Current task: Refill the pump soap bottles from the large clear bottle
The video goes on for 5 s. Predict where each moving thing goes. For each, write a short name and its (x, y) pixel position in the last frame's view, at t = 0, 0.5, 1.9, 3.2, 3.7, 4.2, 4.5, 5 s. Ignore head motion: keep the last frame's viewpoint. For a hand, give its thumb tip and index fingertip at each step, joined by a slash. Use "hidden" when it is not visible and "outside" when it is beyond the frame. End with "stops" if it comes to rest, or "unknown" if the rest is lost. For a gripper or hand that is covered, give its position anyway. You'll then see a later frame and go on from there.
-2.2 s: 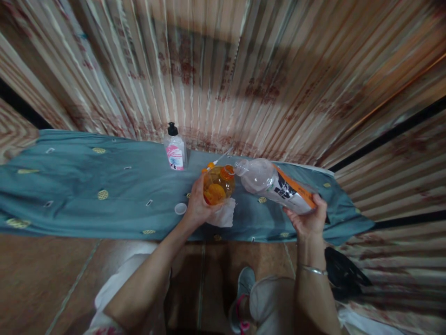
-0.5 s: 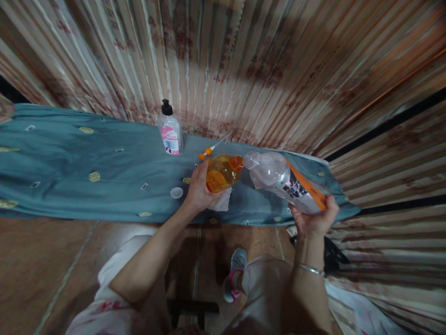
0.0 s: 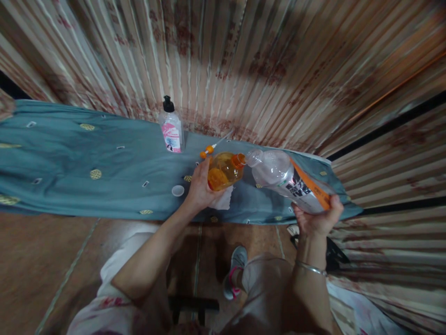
orange translucent soap bottle: (225, 171) (226, 170) (225, 169) (233, 171) stops
large clear bottle with orange and white label: (289, 179) (289, 178) (288, 178) (300, 183) stops
left hand: (225, 188)/(212, 157) (225, 188)/(213, 157) (223, 187)/(213, 155) (230, 189)/(219, 158) stops
right hand: (336, 196)/(317, 185) (338, 197)/(314, 186) (333, 196)/(312, 186) (343, 201)/(325, 188) (347, 202)/(325, 187) stops

